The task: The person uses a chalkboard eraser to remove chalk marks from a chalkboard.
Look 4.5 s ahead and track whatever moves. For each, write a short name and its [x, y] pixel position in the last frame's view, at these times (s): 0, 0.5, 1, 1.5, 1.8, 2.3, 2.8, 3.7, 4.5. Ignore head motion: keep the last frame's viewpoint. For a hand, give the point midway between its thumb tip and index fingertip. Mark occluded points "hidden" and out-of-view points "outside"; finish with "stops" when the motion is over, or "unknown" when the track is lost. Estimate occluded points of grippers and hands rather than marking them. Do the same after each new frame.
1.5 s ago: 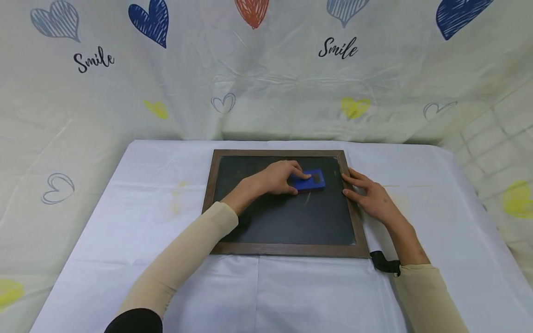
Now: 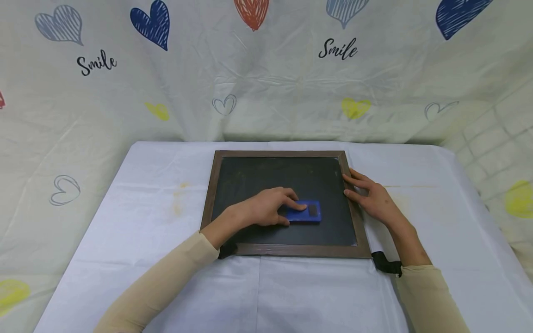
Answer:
blue chalkboard eraser: [301, 211] [300, 220] [300, 220] [303, 210] [306, 200] [308, 188] [310, 178] [310, 172] [291, 162]
left hand: [305, 216] [303, 226] [303, 225] [308, 214] [311, 204] [314, 191] [315, 181] [316, 175] [296, 166]

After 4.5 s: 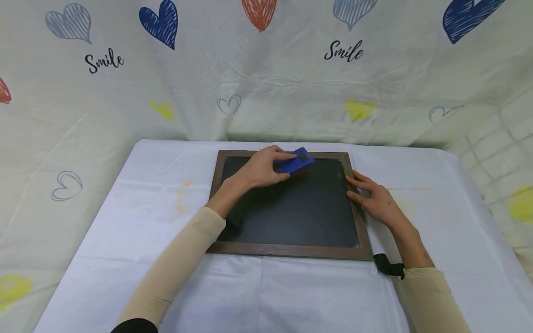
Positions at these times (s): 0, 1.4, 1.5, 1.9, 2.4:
blue chalkboard eraser: [295, 163] [192, 172] [188, 175] [182, 184] [182, 190]
left hand: [300, 166] [200, 174] [195, 177] [188, 186] [188, 193]

